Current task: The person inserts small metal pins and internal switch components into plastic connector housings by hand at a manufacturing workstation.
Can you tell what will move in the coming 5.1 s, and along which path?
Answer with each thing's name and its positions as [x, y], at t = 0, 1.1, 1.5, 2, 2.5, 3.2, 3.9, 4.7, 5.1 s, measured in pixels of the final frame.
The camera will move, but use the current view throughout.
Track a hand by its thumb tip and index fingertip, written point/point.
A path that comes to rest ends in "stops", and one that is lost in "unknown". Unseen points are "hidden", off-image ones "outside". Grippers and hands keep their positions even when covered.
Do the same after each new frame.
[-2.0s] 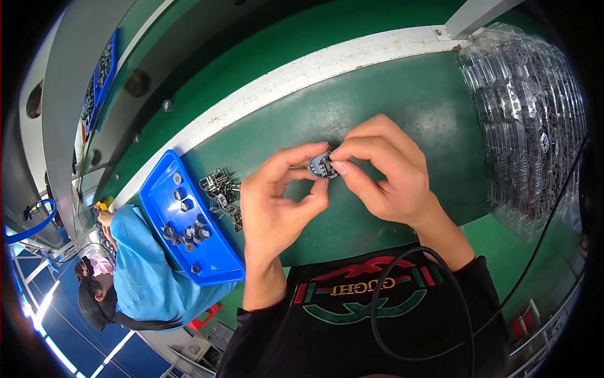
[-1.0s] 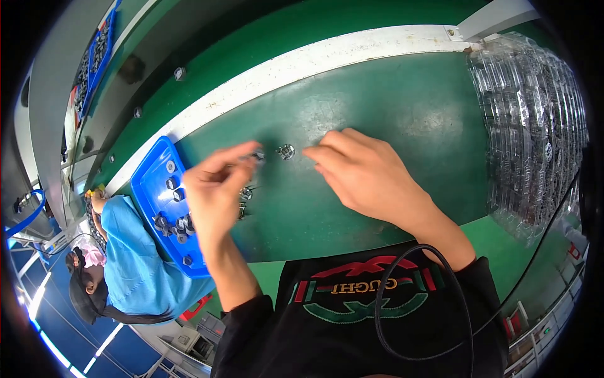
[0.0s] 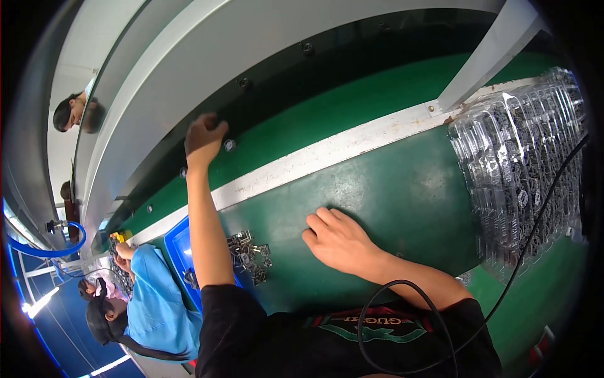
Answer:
gray plastic connector housing: [229, 145] [340, 233] [350, 241] [325, 258] [310, 263] [206, 241] [244, 122] stops
gray plastic connector housing: [183, 172] [183, 172] [183, 172] [183, 172] [183, 172] [183, 172] [229, 190] [321, 222] [323, 219]
black switch insert with metal pins: hidden hidden hidden [326, 264] [310, 265] [204, 243] [244, 121] stops
black switch insert with metal pins: hidden hidden hidden [264, 267] [264, 267] [263, 264] [344, 248] [323, 222] [323, 221]
left hand: [217, 119]/[208, 113] [323, 225]/[332, 212] [334, 236]/[348, 214] [327, 261]/[321, 232] [323, 265]/[314, 238] [228, 217]/[224, 210] [250, 129]/[239, 121] [325, 218]/[326, 193] [332, 218]/[327, 193]
right hand: [319, 242]/[321, 241] [570, 240]/[564, 254] [538, 311]/[532, 305] [343, 249]/[347, 247] [336, 252]/[332, 248] [266, 254]/[267, 245] [346, 252]/[333, 242] [336, 206]/[336, 199] [337, 204]/[337, 201]

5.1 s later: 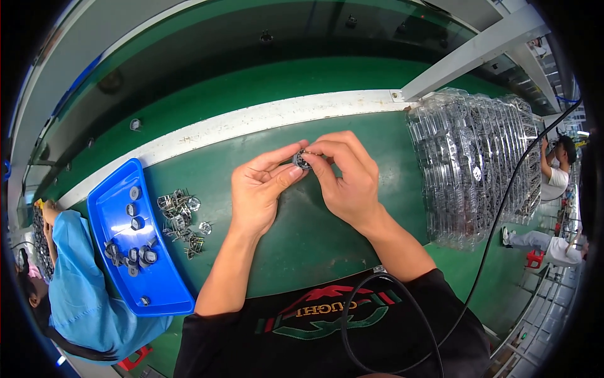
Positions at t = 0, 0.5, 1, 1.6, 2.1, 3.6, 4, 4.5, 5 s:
gray plastic connector housing: [301, 160] [307, 160] [308, 157] [311, 162] [304, 163] [254, 36] stops
gray plastic connector housing: [135, 124] [135, 124] [135, 124] [135, 124] [135, 124] [246, 108] [299, 167] [301, 177] [233, 132]
black switch insert with metal pins: [303, 159] [308, 160] [309, 157] [317, 161] [308, 162] [254, 36] stops
black switch insert with metal pins: [205, 228] [205, 228] [205, 228] [205, 228] [205, 228] [317, 163] [310, 168] [303, 179] [235, 131]
left hand: [299, 170]/[296, 144] [302, 172]/[300, 147] [293, 171]/[292, 147] [295, 180]/[279, 143] [297, 178]/[286, 151] [246, 122]/[242, 100] [302, 186]/[292, 156] [305, 193]/[300, 164] [231, 137]/[230, 123]
right hand: [309, 154]/[313, 148] [313, 154]/[317, 148] [309, 162]/[310, 152] [309, 161]/[316, 159] [307, 163]/[306, 155] [313, 165]/[308, 157] [313, 166]/[312, 159] [310, 174]/[309, 166] [282, 197]/[266, 188]

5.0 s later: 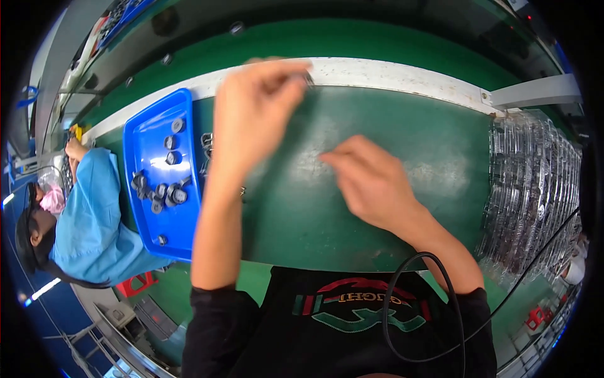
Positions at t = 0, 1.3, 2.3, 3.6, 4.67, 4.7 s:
gray plastic connector housing: [306, 78] [467, 10] stops
gray plastic connector housing: [237, 28] [304, 45] [366, 131] [386, 152] outside outside
black switch insert with metal pins: [308, 78] [468, 10] stops
black switch insert with metal pins: hidden [329, 182] [400, 121] [397, 151] outside outside
left hand: [300, 85]/[302, 69] [299, 56]/[293, 35] [358, 156]/[358, 114] [372, 172]/[370, 138] [288, 3]/[273, 0] [286, 15]/[272, 9]
right hand: [345, 169]/[330, 154] [308, 184]/[312, 172] [413, 129]/[398, 106] [383, 153]/[393, 141] [370, 173]/[374, 169] [374, 169]/[380, 167]

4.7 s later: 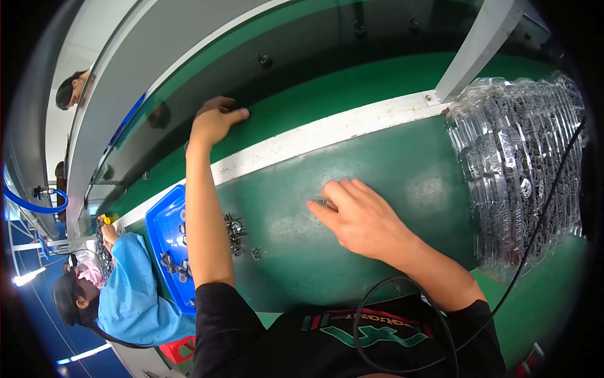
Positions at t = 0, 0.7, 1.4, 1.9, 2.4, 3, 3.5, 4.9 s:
gray plastic connector housing: [171, 160] [296, 202] [294, 225] [330, 212] [305, 218] [303, 217] [282, 200] [298, 55]
gray plastic connector housing: [150, 176] [150, 176] [150, 176] [150, 176] [150, 176] [150, 176] [150, 176] [312, 200]
black switch insert with metal pins: [324, 201] [315, 199] [309, 211] [357, 158] [321, 205] [313, 217] [286, 199] [257, 77]
black switch insert with metal pins: [256, 253] [256, 253] [256, 253] [256, 253] [256, 253] [256, 253] hidden [312, 202]
left hand: [240, 103]/[229, 100] [324, 211]/[316, 176] [336, 240]/[328, 193] [351, 231]/[352, 199] [332, 228]/[322, 190] [336, 224]/[313, 205] [284, 193]/[283, 174] [321, 213]/[312, 180]
right hand: [330, 220]/[335, 216] [328, 200]/[327, 189] [331, 202]/[325, 197] [364, 154]/[365, 147] [336, 197]/[336, 190] [335, 208]/[330, 205] [322, 216]/[305, 192] [328, 196]/[326, 189]

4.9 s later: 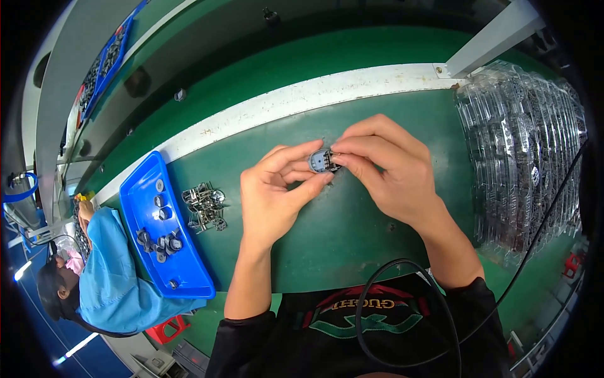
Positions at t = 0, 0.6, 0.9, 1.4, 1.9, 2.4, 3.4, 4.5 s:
gray plastic connector housing: [320, 162] [322, 166] [292, 110] [246, 27] stops
gray plastic connector housing: [180, 94] [180, 94] [180, 94] [180, 94] [195, 115] [174, 245] [277, 203] [250, 24]
black switch insert with metal pins: [332, 161] [322, 167] [293, 110] [246, 26] stops
black switch insert with metal pins: hidden hidden hidden hidden hidden hidden [321, 187] [249, 23]
left hand: [327, 179]/[320, 140] [325, 185]/[325, 151] [285, 113]/[288, 100] [227, 23]/[220, 31] [209, 99]/[201, 90] [266, 198]/[240, 159] [319, 200]/[312, 170] [232, 21]/[226, 25]
right hand: [341, 158]/[341, 149] [337, 170]/[330, 160] [343, 163]/[332, 142] [339, 178]/[332, 162] [295, 211]/[286, 201] [249, 199]/[240, 201] [324, 184]/[319, 180] [307, 216]/[296, 204]

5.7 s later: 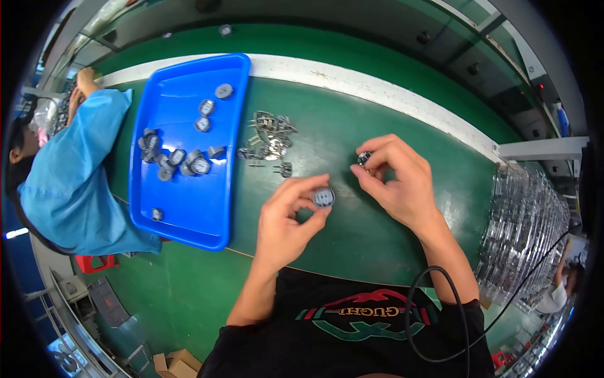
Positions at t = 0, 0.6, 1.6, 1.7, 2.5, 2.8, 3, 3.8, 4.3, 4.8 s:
gray plastic connector housing: [323, 198] [405, 189] [415, 114] [422, 100] [419, 24] [419, 24] [419, 24] hidden hidden hidden
gray plastic connector housing: [225, 30] [225, 30] [225, 30] [225, 30] [284, 49] [333, 126] [334, 200] [330, 191] [343, 200] [347, 188]
black switch insert with metal pins: [364, 160] [434, 183] [416, 114] [422, 100] [419, 23] [419, 23] [419, 23] hidden hidden hidden
black switch insert with metal pins: hidden hidden hidden hidden hidden hidden [289, 127] [363, 179] [354, 204] [360, 186]
left hand: [327, 211]/[324, 181] [369, 212]/[378, 181] [379, 113]/[379, 105] [389, 97]/[389, 93] [291, 37]/[289, 35] [337, 118]/[338, 110] [331, 199]/[337, 184] [345, 205]/[336, 174] [357, 210]/[342, 186] [357, 192]/[354, 171]
right hand: [353, 175]/[366, 167] [388, 196]/[388, 188] [384, 193]/[386, 174] [389, 192]/[390, 174] [366, 211]/[362, 198] [351, 182]/[348, 166] [308, 141]/[305, 128] [370, 179]/[367, 166] [359, 199]/[366, 196] [376, 194]/[374, 176]

